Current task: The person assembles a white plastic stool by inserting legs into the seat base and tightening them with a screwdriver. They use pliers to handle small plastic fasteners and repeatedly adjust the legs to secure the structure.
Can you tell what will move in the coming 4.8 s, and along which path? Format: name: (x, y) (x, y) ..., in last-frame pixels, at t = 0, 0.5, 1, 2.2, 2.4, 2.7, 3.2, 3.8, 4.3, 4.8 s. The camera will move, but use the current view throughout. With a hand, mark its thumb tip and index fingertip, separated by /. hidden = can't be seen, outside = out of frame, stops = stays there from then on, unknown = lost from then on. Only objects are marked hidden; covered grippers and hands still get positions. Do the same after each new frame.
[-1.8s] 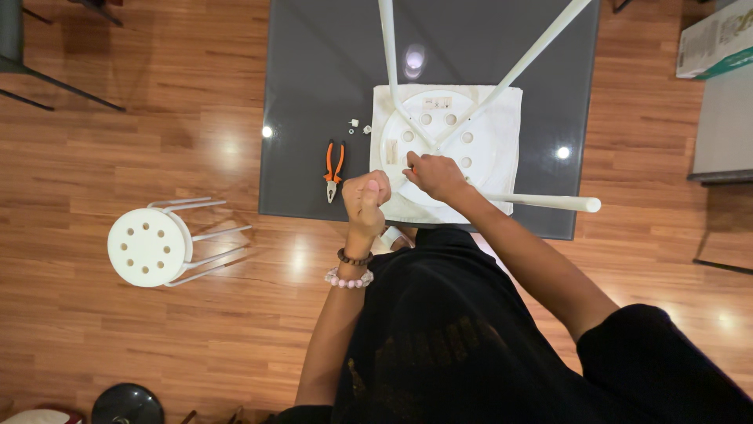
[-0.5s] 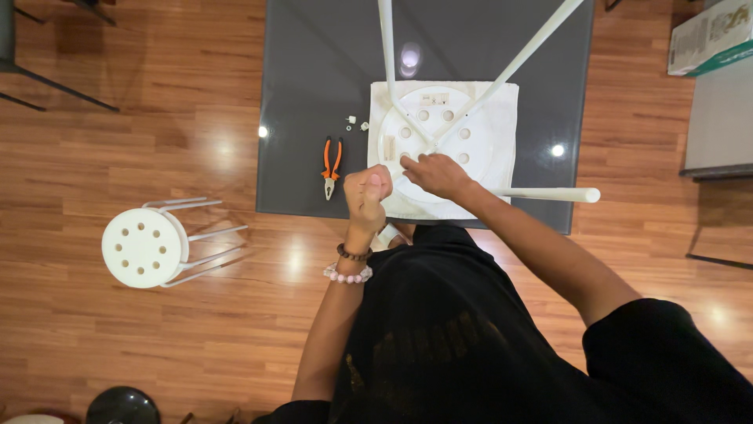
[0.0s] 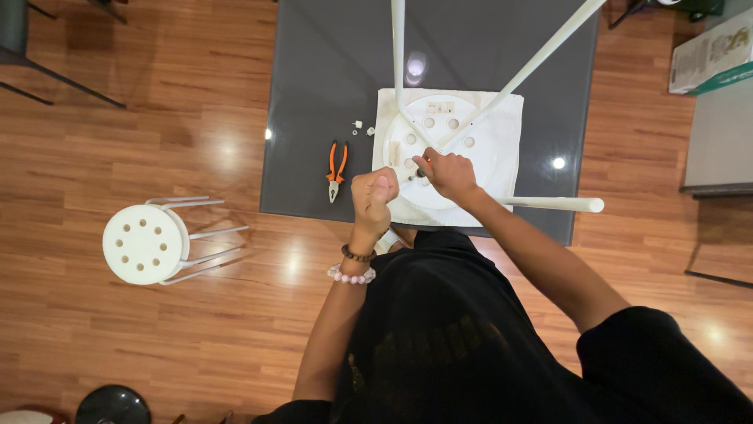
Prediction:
left hand: (386, 178)/(387, 200) (382, 179)/(384, 199) (382, 177)/(386, 198) (379, 179)/(382, 200) (379, 180)/(383, 201) (382, 180)/(385, 201) (375, 179)/(381, 200) (385, 187)/(390, 206) (386, 188)/(392, 206) (399, 190)/(402, 209)
right hand: (417, 162)/(428, 162) (406, 180)/(407, 167) (411, 173)/(413, 165) (415, 171)/(415, 160) (421, 154)/(432, 156) (420, 157)/(425, 151) (407, 168)/(413, 159) (415, 158)/(425, 160) (408, 184)/(404, 171) (430, 161)/(433, 157)

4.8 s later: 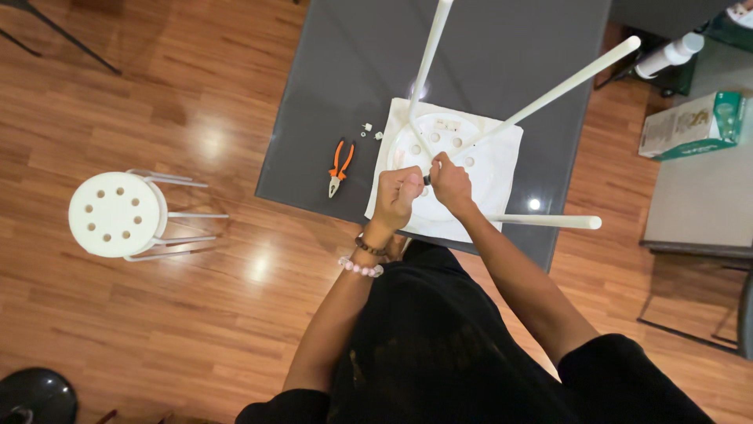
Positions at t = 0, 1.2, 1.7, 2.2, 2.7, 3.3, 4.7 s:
left hand: (416, 176)/(413, 197) (407, 175)/(405, 196) (416, 173)/(413, 194) (416, 174)/(413, 195) (411, 175)/(409, 196) (407, 176)/(405, 196) (400, 175)/(397, 198)
right hand: (433, 166)/(436, 163) (416, 188)/(414, 173) (431, 168)/(438, 166) (424, 167)/(433, 167) (431, 181)/(434, 170) (424, 177)/(422, 164) (424, 175)/(430, 172)

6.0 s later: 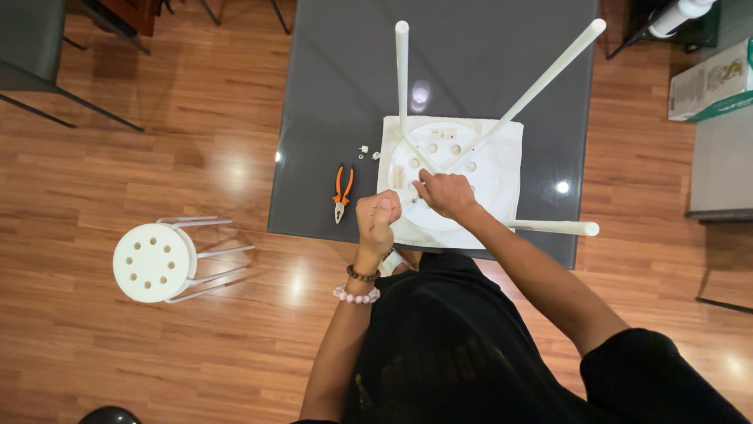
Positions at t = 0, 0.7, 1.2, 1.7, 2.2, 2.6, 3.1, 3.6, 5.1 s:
left hand: (389, 199)/(391, 219) (390, 198)/(391, 217) (387, 197)/(389, 217) (385, 196)/(387, 216) (387, 194)/(389, 215) (387, 195)/(388, 216) (387, 195)/(387, 216) (386, 194)/(389, 214) (367, 191)/(392, 209)
right hand: (417, 187)/(426, 181) (420, 191)/(415, 175) (422, 189)/(422, 176) (422, 193)/(418, 180) (419, 196)/(414, 186) (421, 193)/(412, 182) (412, 192)/(413, 181) (419, 192)/(410, 181) (441, 200)/(431, 189)

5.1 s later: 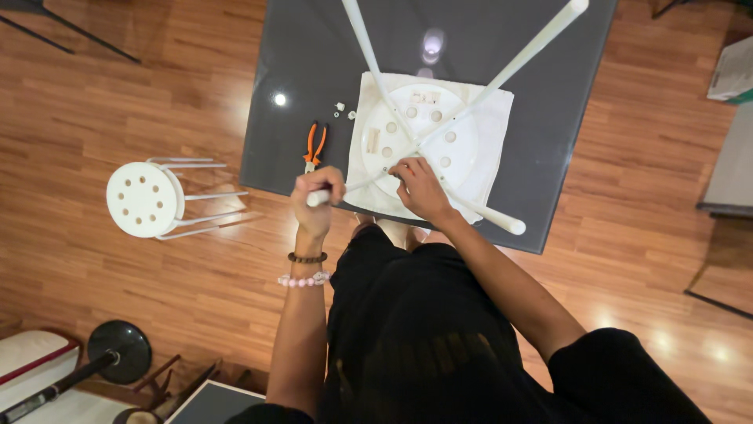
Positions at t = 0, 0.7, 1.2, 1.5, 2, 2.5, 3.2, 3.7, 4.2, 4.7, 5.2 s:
orange and black screwdriver: (397, 173) (389, 166) (384, 169) (381, 170) (386, 175) (411, 187) (415, 215) (404, 167) (399, 168) (380, 216) (313, 281)
small white plastic fastener: hidden hidden hidden hidden (380, 173) (382, 175) (388, 164) (394, 153) (389, 153) (352, 151) (281, 206)
left hand: (298, 183)/(333, 199) (378, 177)/(380, 170) (379, 185)/(384, 171) (379, 182)/(385, 169) (381, 182)/(384, 173) (382, 178)/(382, 170) (394, 166)/(393, 157) (387, 162)/(397, 153) (384, 154)/(387, 145) (342, 149)/(336, 134) (270, 217)/(250, 213)
right hand: (403, 186)/(392, 175) (392, 169)/(390, 155) (383, 174)/(387, 160) (381, 171)/(385, 162) (384, 179)/(385, 168) (412, 185)/(424, 181) (436, 190)/(431, 191) (387, 155)/(397, 156) (382, 152)/(390, 150) (351, 205)/(362, 197) (274, 285)/(279, 265)

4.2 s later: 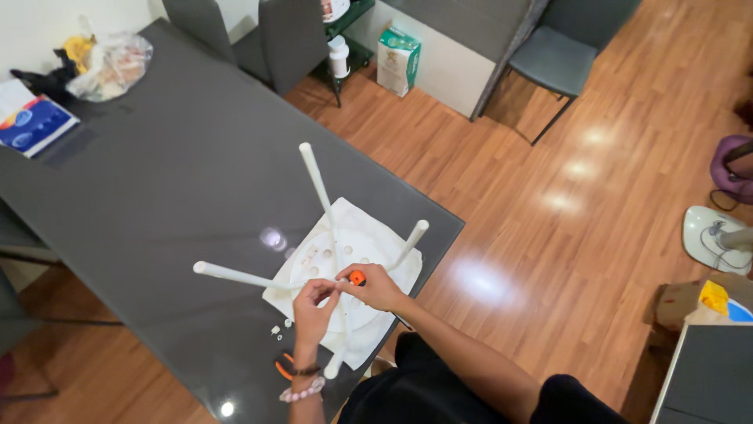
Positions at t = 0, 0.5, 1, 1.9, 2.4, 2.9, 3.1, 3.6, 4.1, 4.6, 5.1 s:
orange and black screwdriver: (358, 279) (399, 301) (440, 382) outside outside (283, 384) (275, 386) (260, 385) (276, 377) stops
small white plastic fastener: (340, 283) (313, 309) (327, 393) outside (290, 415) (281, 372) (275, 372) (264, 366) (266, 350) (268, 354) (251, 361)
left hand: (338, 289)/(332, 283) (321, 320)/(306, 318) (356, 420)/outside outside outside (255, 400)/(253, 393) (249, 398)/(248, 394) (233, 381)/(232, 381) (246, 357)/(246, 356) (251, 354)/(251, 352) (241, 353)/(238, 347)
right hand: (338, 286)/(339, 280) (381, 320)/(376, 309) outside/(414, 411) outside outside (260, 399)/(267, 386) (252, 396)/(261, 384) (241, 390)/(258, 373) (269, 383)/(276, 371) (275, 388)/(279, 372) (274, 387)/(276, 375)

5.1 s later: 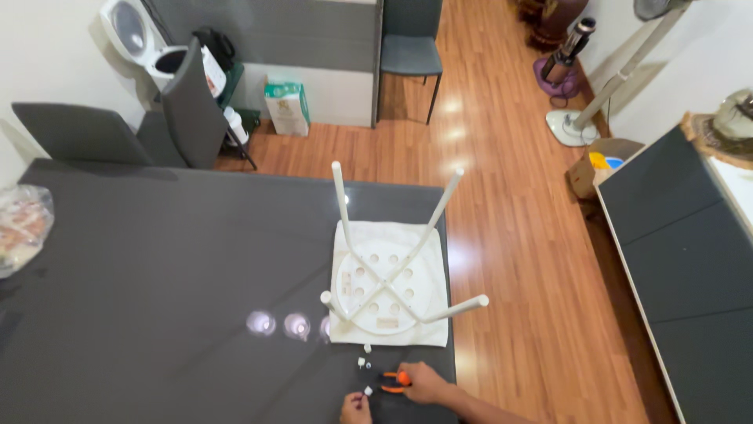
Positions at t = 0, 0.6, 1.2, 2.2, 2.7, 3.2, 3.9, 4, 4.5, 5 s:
orange and black screwdriver: (404, 378) (420, 389) outside (606, 392) (577, 289) (553, 255) (532, 222) (529, 222) (490, 211) (452, 205)
left hand: (367, 373)/(359, 372) (408, 375)/(413, 376) (464, 386)/(465, 390) (562, 356)/(562, 360) (547, 267)/(546, 272) (522, 242)/(523, 246) (474, 247)/(450, 254) (477, 258)/(459, 257) (522, 238)/(516, 236) (493, 247)/(495, 251)
right hand: (406, 386)/(400, 376) (413, 397)/(409, 376) (494, 422)/(457, 380) (600, 378)/(556, 342) (571, 280)/(537, 248) (545, 247)/(510, 227) (522, 220)/(494, 217) (510, 221)/(492, 218) (479, 214)/(478, 220) (441, 208)/(446, 209)

